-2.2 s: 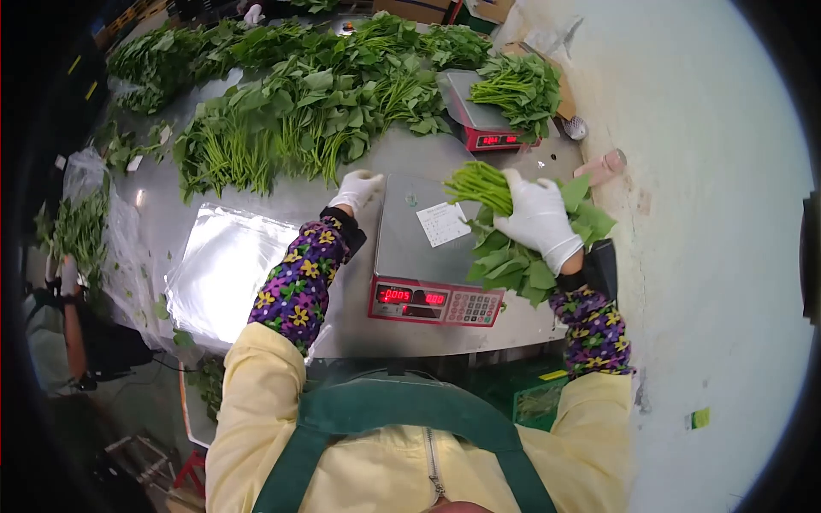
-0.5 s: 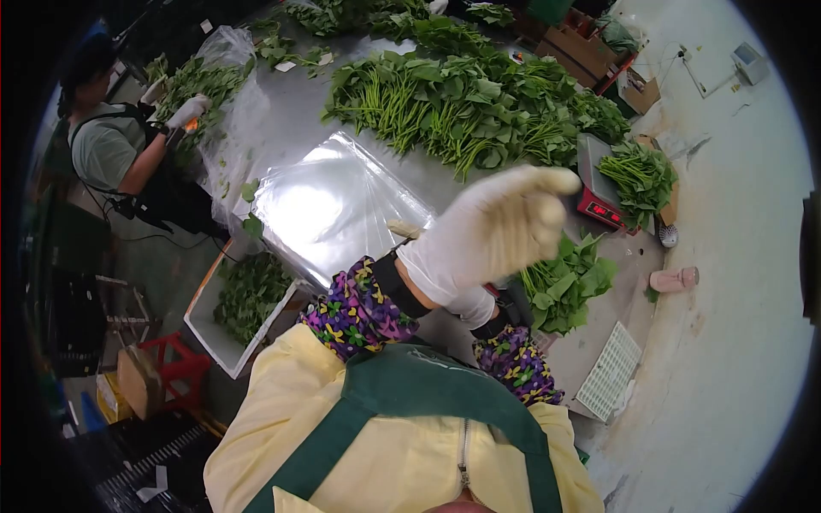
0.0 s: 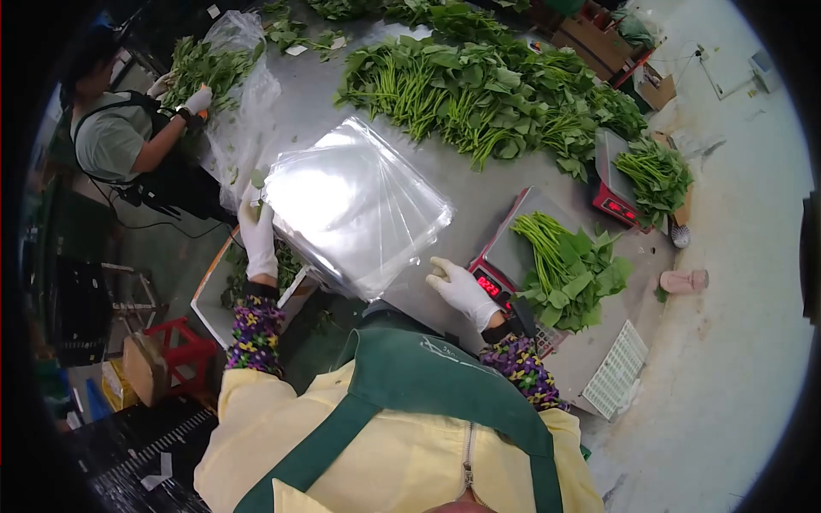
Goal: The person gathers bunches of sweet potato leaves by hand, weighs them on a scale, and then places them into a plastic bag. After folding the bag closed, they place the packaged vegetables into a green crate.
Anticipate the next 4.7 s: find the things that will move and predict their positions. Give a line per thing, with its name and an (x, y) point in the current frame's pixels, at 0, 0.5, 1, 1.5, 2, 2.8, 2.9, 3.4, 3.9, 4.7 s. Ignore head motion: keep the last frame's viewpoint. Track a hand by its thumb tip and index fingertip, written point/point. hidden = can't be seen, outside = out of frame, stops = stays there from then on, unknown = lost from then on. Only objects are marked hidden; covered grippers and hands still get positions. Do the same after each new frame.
small bunch of sweet potato leaves: hidden hidden hidden (370, 70) (376, 59) (376, 69) (372, 52) outside (545, 171) (573, 264)
stack of clear plastic bags: (357, 205) (352, 208) (361, 194) (372, 188) stops
left hand: (273, 204)/(263, 194) (314, 244)/(317, 249) (304, 140)/(309, 139) (378, 88)/(373, 95) (388, 75)/(377, 79) (395, 87)/(391, 92) (392, 69)/(391, 74) (368, 21)/(367, 27) (497, 161)/(508, 159) (523, 265)/(571, 226)
right hand: (430, 279)/(435, 258) (406, 247)/(417, 227) (405, 234)/(406, 210) (426, 126)/(430, 119) (420, 120)/(422, 118) (413, 108)/(414, 105) (415, 100)/(413, 89) (416, 82)/(410, 71) (532, 169)/(531, 139) (547, 261)/(577, 234)

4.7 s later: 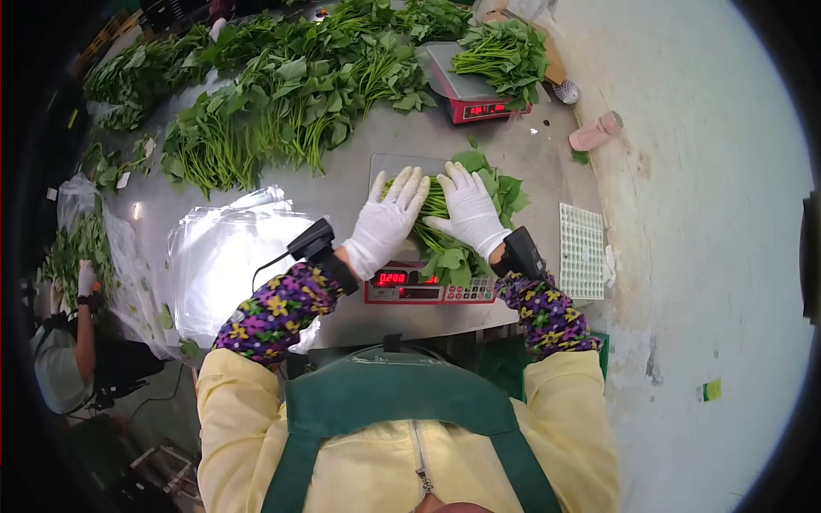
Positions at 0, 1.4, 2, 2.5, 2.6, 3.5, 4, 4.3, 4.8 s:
small bunch of sweet potato leaves: hidden hidden (179, 162) (183, 161) (180, 156) (169, 152) (170, 157) (250, 159) (365, 198)
left hand: (407, 242)/(424, 177) (333, 234)/(329, 222) (200, 171)/(187, 180) (207, 167)/(197, 178) (200, 165)/(191, 175) (165, 165)/(169, 167) (181, 183)/(195, 187) (243, 243)/(261, 261) (281, 226)/(300, 207)
right hand: (430, 220)/(442, 174) (450, 212)/(456, 157) (373, 242)/(364, 190) (305, 212)/(296, 172) (304, 209)/(296, 171) (294, 214)/(288, 180) (249, 215)/(227, 176) (264, 204)/(243, 190) (328, 197)/(326, 186)

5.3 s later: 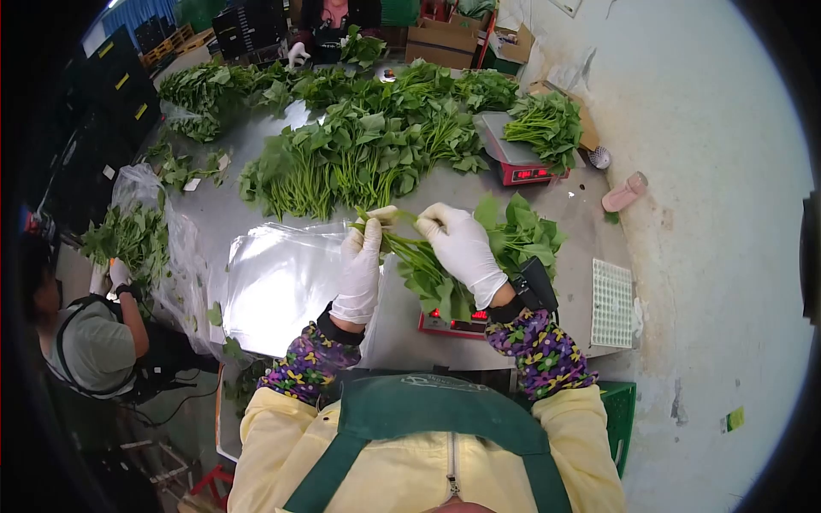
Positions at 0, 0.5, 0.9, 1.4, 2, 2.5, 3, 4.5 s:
small bunch of sweet potato leaves: (430, 263) (405, 231) (480, 226) (500, 243) hidden hidden hidden hidden
translucent plastic sheet with white label: (472, 254) (472, 254) (472, 254) (472, 254) (472, 254) (472, 254) (482, 250) (503, 254)
left hand: (378, 221)/(395, 214) (363, 183)/(375, 184) (431, 177)/(447, 177) (479, 269)/(485, 215) (461, 269)/(478, 212) (452, 287)/(459, 276) (491, 268)/(494, 262) (436, 305)/(430, 287)
right hand: (420, 225)/(426, 221) (455, 225)/(474, 188) (459, 229)/(472, 193) (485, 249)/(490, 219) (484, 233)/(486, 208) (504, 244)/(499, 222) (502, 250)/(498, 232) (540, 272)/(535, 232)

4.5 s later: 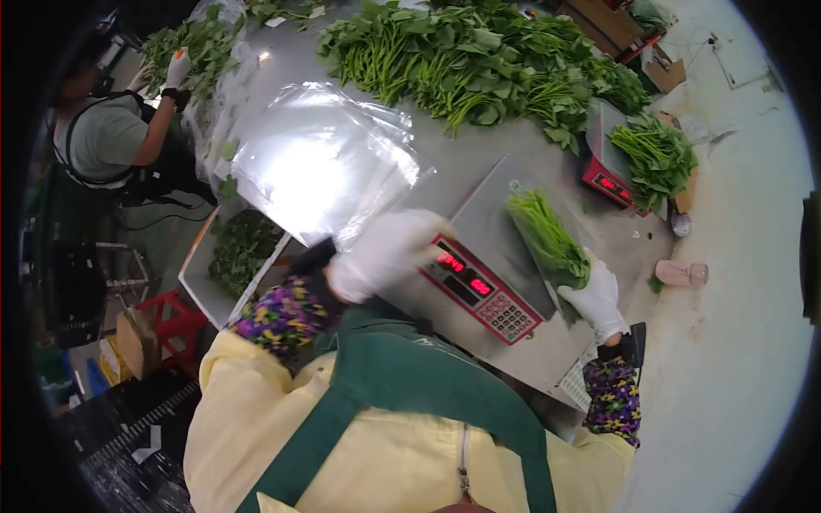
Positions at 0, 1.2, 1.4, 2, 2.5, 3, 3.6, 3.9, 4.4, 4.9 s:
large bunch of sweet potato leaves: (552, 241) (345, 235) (333, 233) (310, 197) (297, 114) (280, 126) (346, 113) (317, 69) (343, 101) (611, 167)
clear plastic bag: (336, 167) (320, 168) (310, 165) (276, 158) (294, 115) (288, 136) (352, 117) (323, 74) (366, 94) (616, 171)
translucent plastic sheet with white label: (541, 244) (371, 246) (362, 244) (349, 208) (370, 141) (341, 151) (687, 84) (522, 229) stops
left hand: (440, 252)/(445, 230) (348, 201)/(348, 201) (342, 192)/(340, 191) (356, 226)/(354, 219) (335, 189)/(351, 167) (360, 191)/(393, 197) (342, 59)/(360, 62) (289, 10)/(316, 15) outside (648, 54)/(640, 70)
right hand: (564, 288)/(586, 246) (380, 293)/(411, 255) (377, 292)/(403, 252) (346, 259)/(376, 219) (352, 177)/(411, 129) (373, 192)/(381, 154) unknown

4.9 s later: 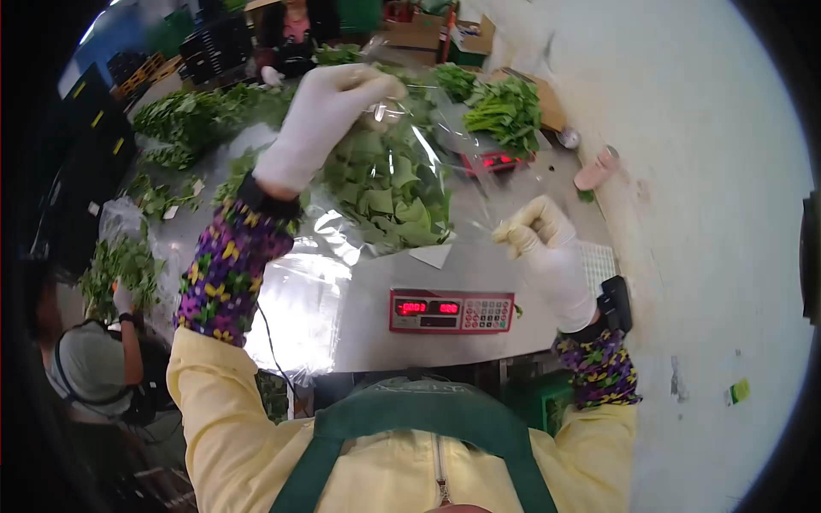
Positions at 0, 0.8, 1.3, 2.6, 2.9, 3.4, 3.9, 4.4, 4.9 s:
large bunch of sweet potato leaves: (389, 180) (473, 248) (474, 247) (472, 249) (471, 249) (477, 242) (481, 235) (477, 142) (456, 257)
clear plastic bag: (398, 177) (478, 247) (482, 246) (483, 248) (481, 246) (498, 239) (510, 227) (500, 145) (458, 262)
left hand: (389, 87)/(398, 97) (494, 270)/(502, 231) (490, 266)/(498, 228) (490, 264)/(498, 226) (488, 263)/(497, 227) (507, 190)/(505, 173) (477, 174)/(475, 176) (413, 122)/(415, 125) (397, 304)/(397, 296)
right hand: (509, 225)/(514, 230) (530, 302)/(513, 299) (531, 290)/(523, 289) (523, 281)/(512, 278) (529, 277)/(520, 283) (540, 299)/(537, 284) (556, 296)/(557, 290) (596, 157)/(592, 151) (503, 281)/(500, 255)

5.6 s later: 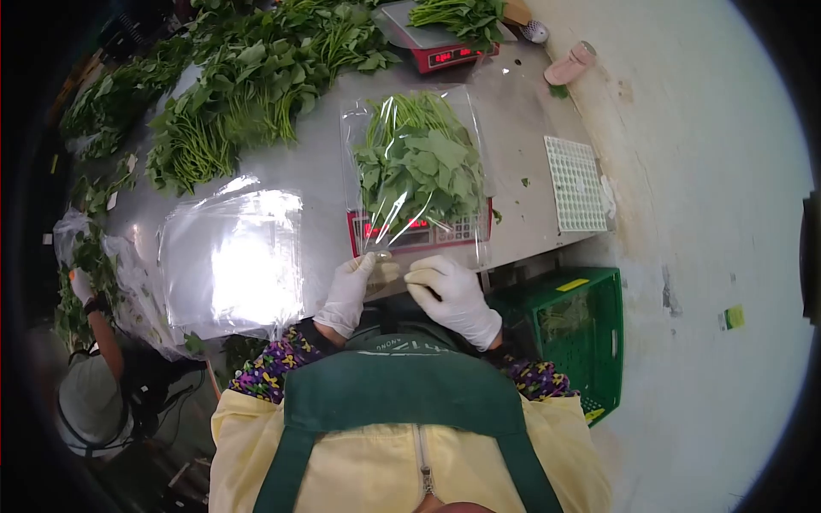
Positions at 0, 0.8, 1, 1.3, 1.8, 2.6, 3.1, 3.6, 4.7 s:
large bunch of sweet potato leaves: (419, 160) (419, 160) (419, 160) (419, 160) (419, 160) (420, 162) (421, 157) (426, 163) (402, 63)
clear plastic bag: (417, 173) (414, 177) (420, 172) (420, 172) (417, 169) (418, 165) (419, 155) (421, 160) (395, 61)
left hand: (372, 252)/(389, 257) (371, 254)/(391, 254) (353, 267)/(357, 249) (410, 211)/(448, 173) (383, 250)/(417, 241) (365, 245)/(401, 235) (366, 194)/(377, 202) (442, 263)/(448, 230) (450, 95)/outside
right hand: (415, 283)/(416, 275) (396, 293)/(399, 288) (499, 364)/(499, 359) (521, 250)/(516, 225) (487, 243)/(470, 232) (488, 222)/(475, 214) (498, 193)/(484, 203) (501, 186)/(493, 200) (490, 125)/(509, 95)

